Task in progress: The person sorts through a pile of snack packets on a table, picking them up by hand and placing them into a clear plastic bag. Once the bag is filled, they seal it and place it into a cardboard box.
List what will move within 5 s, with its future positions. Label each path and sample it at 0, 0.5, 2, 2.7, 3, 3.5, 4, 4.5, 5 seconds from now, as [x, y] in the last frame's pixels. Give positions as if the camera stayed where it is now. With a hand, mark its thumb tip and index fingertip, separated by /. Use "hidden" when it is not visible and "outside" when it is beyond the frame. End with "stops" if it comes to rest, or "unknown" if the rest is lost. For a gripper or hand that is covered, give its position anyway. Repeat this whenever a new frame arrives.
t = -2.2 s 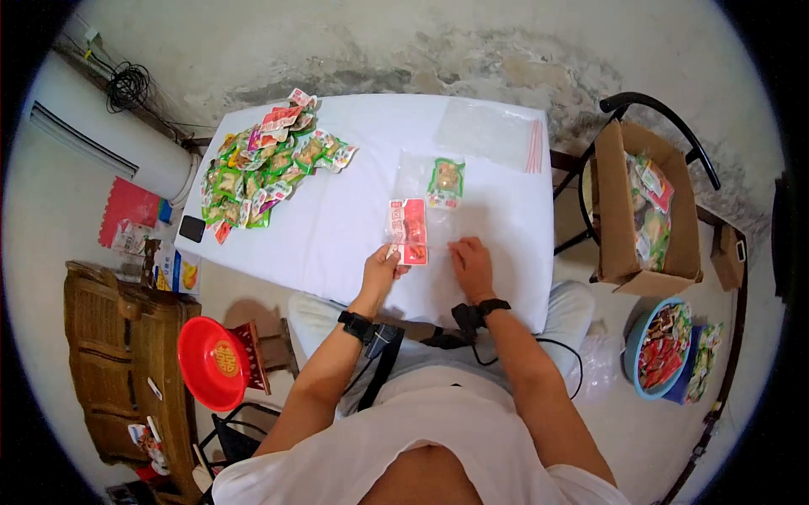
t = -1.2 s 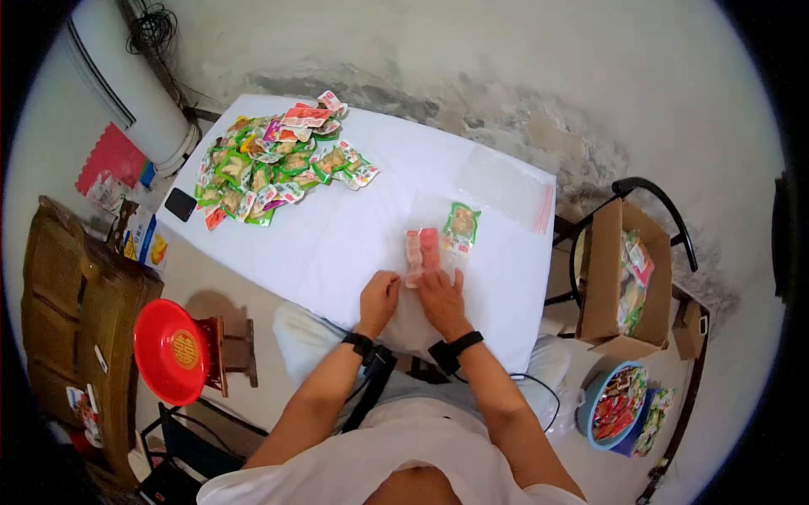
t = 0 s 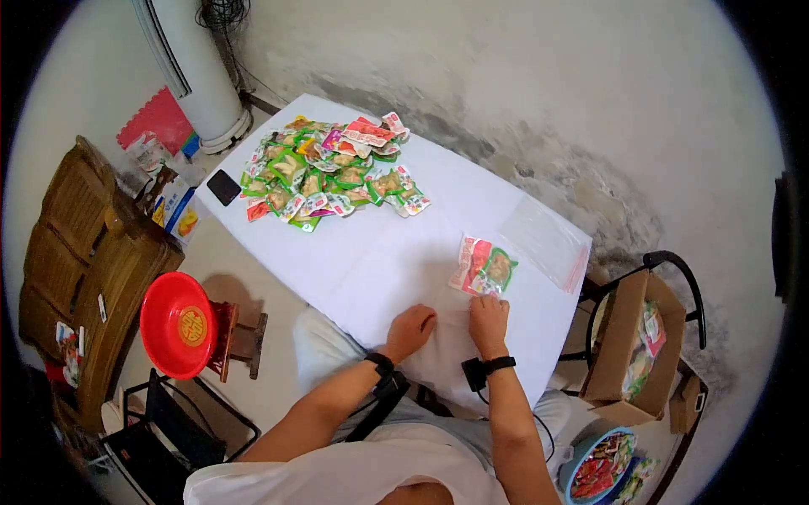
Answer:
green snack packet: [387, 184] [387, 184] [425, 256] [419, 256] stops
purple and white snack packet: hidden hidden [380, 190] [380, 190] [388, 191] [410, 226] [380, 257] stops
left hand: [432, 317]/[432, 313] [407, 307]/[411, 299] [410, 310]/[413, 294] [411, 309]/[407, 303] [413, 309]/[411, 301] [412, 308]/[416, 293] [394, 319]/[399, 306] stops
right hand: [475, 306]/[474, 303] [448, 275]/[453, 265] [426, 261]/[430, 248] [390, 233]/[392, 221] [391, 220]/[394, 207] [428, 224]/[424, 215] [406, 236]/[409, 227] [414, 202]/[427, 183] [417, 209]/[433, 199]

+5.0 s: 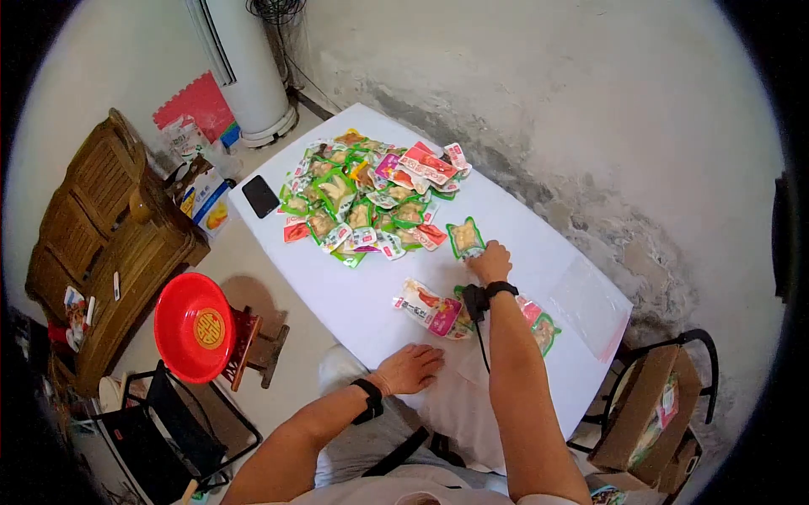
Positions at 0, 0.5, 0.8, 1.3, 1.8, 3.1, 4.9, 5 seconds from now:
clear plastic zip bag: [538, 331] [538, 331] [538, 331] [538, 331] [516, 357] [520, 354] [520, 346] [520, 345]
green snack packet: [466, 240] [488, 268] [491, 367] [461, 405] [469, 424] [478, 416] [515, 323] [515, 322]
left hand: [432, 376]/[439, 361] [431, 375]/[440, 362] [431, 373]/[441, 361] [457, 383]/[467, 365] [467, 382]/[474, 366] [477, 374]/[477, 372] [466, 387]/[476, 381] [466, 387]/[476, 381]
right hand: [471, 257]/[488, 248] [498, 266]/[498, 262] [505, 380]/[504, 362] [472, 411]/[468, 409] [475, 431]/[477, 423] [482, 430]/[489, 406] [492, 359]/[496, 345] [490, 359]/[493, 345]

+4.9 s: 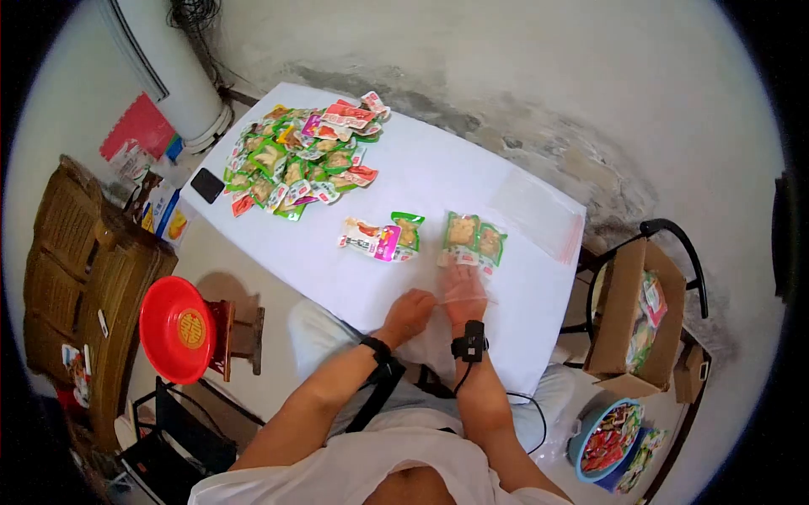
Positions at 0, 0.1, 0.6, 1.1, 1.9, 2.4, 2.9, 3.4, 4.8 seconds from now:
yellow snack packet: [287, 133] [287, 133] [287, 133] [287, 133] [287, 133] [284, 135] [293, 141] [393, 225] [468, 363]
left hand: [427, 309]/[434, 299] [427, 308]/[434, 299] [427, 307]/[432, 300] [385, 288]/[387, 282] [382, 286]/[380, 273] [387, 290]/[384, 275] [388, 289]/[386, 274] [383, 283]/[382, 264] [438, 311]/[448, 297]
right hand: [447, 277]/[448, 263] [444, 276]/[444, 263] [468, 303]/[456, 291] [432, 249]/[422, 243] [345, 166]/[348, 153] [291, 149]/[284, 128] [297, 148]/[299, 148] [425, 237]/[426, 237] [486, 365]/[484, 361]

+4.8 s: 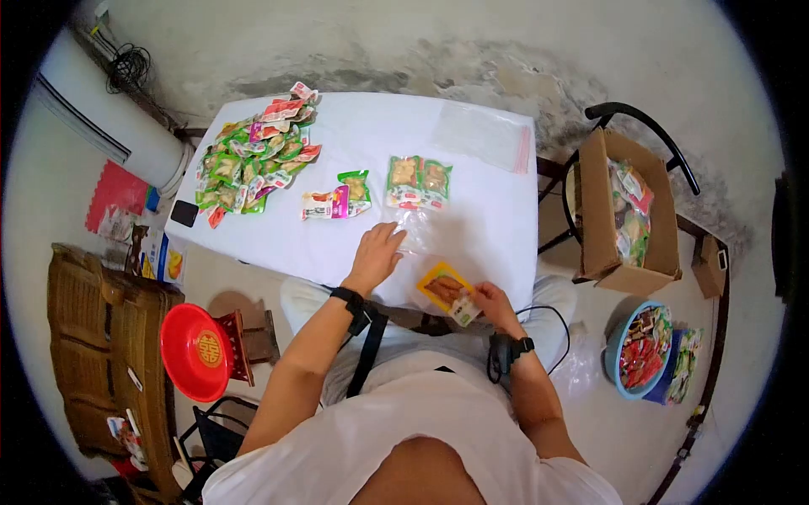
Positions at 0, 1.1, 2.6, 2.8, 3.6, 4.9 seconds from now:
yellow snack packet: [450, 293] [434, 257] [427, 183] stops
red and white snack packet: [306, 154] [306, 154] [306, 154] [306, 154] [306, 154] [313, 190]
left hand: [398, 247]/[402, 231] [407, 239]/[413, 230] [410, 244]/[414, 238] [408, 247]/[415, 237] [328, 234]/[322, 220] [321, 233]/[307, 216]
right hand: [467, 290]/[466, 288] [448, 254]/[446, 253] [431, 209]/[420, 205] [412, 227]/[415, 214] [373, 227]/[369, 225] [333, 226]/[326, 211]

